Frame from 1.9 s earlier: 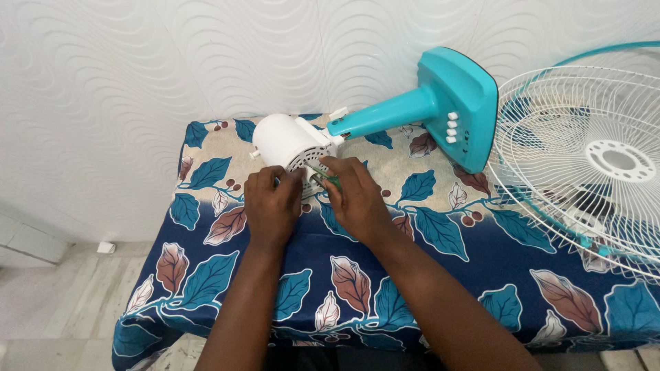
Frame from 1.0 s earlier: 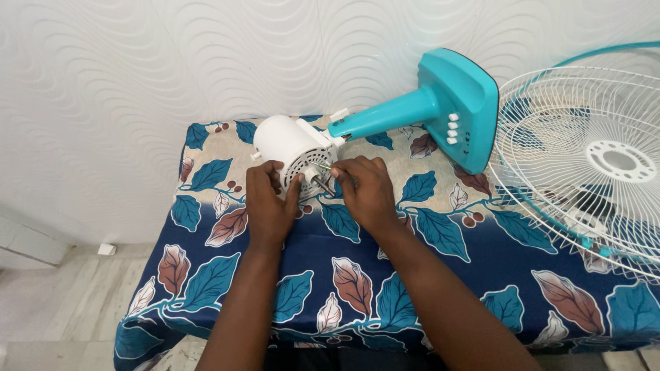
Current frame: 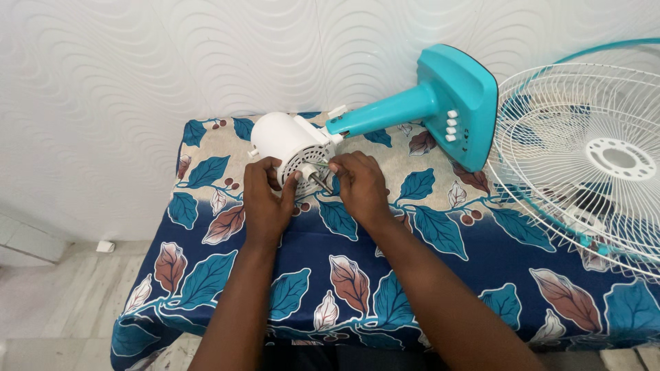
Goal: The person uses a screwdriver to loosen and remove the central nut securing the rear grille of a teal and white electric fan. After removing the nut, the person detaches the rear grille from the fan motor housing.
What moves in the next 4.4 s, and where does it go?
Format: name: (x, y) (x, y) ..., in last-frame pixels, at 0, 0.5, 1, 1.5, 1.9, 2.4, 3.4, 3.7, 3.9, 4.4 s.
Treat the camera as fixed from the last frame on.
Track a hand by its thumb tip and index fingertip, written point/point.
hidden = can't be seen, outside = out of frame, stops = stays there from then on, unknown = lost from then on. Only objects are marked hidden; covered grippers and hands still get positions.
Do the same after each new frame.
green-handled screwdriver: (330, 166) (329, 169) (332, 169) (333, 177) (331, 177) (326, 175) stops
right hand: (332, 165)/(332, 164) (330, 163)/(328, 169) (333, 168)/(336, 167) (330, 177)/(335, 172) (326, 178)/(332, 171) (323, 186)/(322, 168) (323, 186)/(319, 167) (319, 184)/(321, 166) (320, 184)/(319, 161) (323, 185)/(319, 153)

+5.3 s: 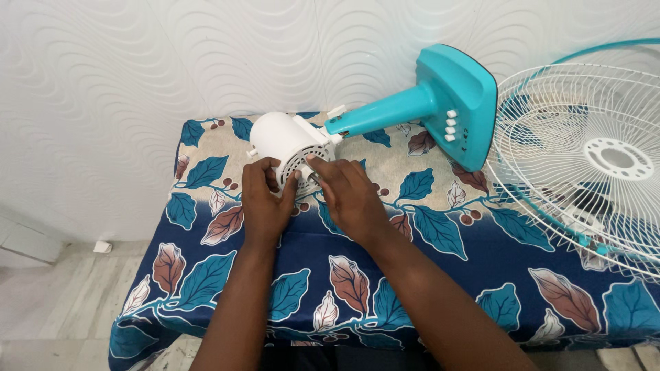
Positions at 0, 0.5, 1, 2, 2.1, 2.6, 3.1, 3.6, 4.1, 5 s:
green-handled screwdriver: (319, 177) (330, 172) (345, 159) (345, 160) (345, 157) (343, 154) (339, 160) (335, 173) (332, 174) (321, 174)
left hand: (298, 175)/(276, 163) (301, 170)/(275, 170) (303, 174)/(264, 141) (299, 171)/(262, 128) stops
right hand: (322, 183)/(312, 157) (322, 175)/(330, 162) (339, 164)/(342, 153) (341, 162)/(350, 146) (340, 161)/(350, 145) (334, 159)/(330, 150) (325, 165)/(328, 155) (324, 174)/(326, 166) (317, 172)/(328, 163) (323, 180)/(323, 173)

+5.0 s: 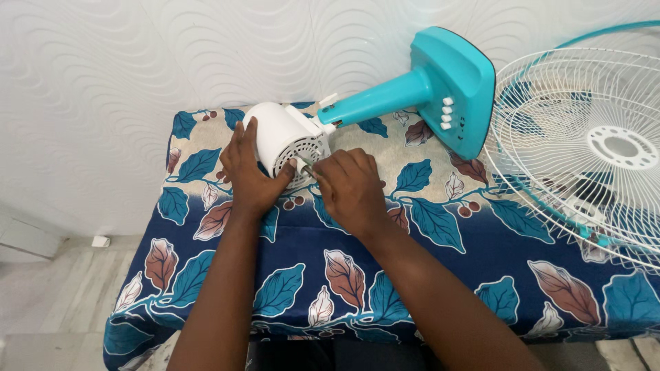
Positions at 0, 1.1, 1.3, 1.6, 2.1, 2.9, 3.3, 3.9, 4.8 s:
right hand: (315, 176)/(315, 169) (308, 172)/(311, 148) (312, 178)/(312, 150) (308, 177)/(306, 150) (309, 176)/(306, 149) (308, 175)/(311, 150) (308, 180)/(303, 153) (308, 177)/(320, 174) (308, 171)/(313, 162)

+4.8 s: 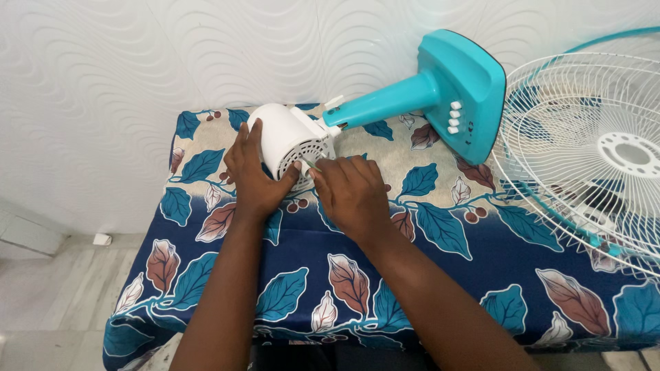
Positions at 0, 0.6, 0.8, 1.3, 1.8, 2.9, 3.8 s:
green-handled screwdriver: (315, 168) (313, 171) (310, 172) (311, 170) (311, 170) (326, 169) (333, 148)
right hand: (312, 173)/(318, 164) (310, 179)/(311, 159) (311, 180)/(308, 160) (314, 178)/(314, 164) (314, 178)/(312, 163) (319, 173)/(327, 160) (321, 148)/(325, 144)

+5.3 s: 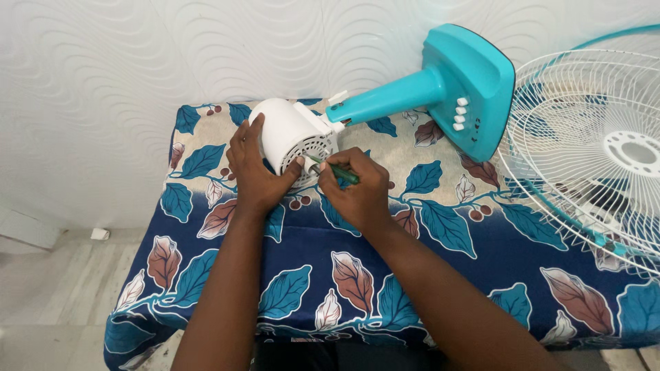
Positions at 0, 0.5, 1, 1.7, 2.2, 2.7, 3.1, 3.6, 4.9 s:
green-handled screwdriver: (333, 169) (327, 171) (326, 171) (324, 178) (331, 172) (329, 174) (327, 174) (318, 170) (326, 173)
right hand: (322, 166)/(331, 161) (313, 169)/(331, 170) (312, 170)/(330, 174) (317, 187)/(310, 175) (323, 172)/(328, 164) (321, 173)/(326, 167) (321, 172)/(326, 167) (316, 178)/(322, 174) (317, 169)/(337, 175)

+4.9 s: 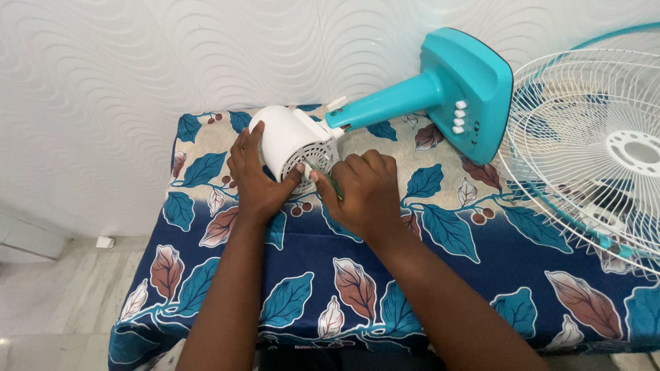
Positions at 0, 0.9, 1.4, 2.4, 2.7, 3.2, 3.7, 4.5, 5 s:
right hand: (316, 176)/(336, 181) (314, 185)/(327, 179) (317, 186)/(324, 176) (319, 193)/(316, 184) (307, 185)/(324, 177) (319, 189)/(319, 182) (319, 184)/(325, 179) (314, 187)/(316, 181) (317, 187)/(324, 180)

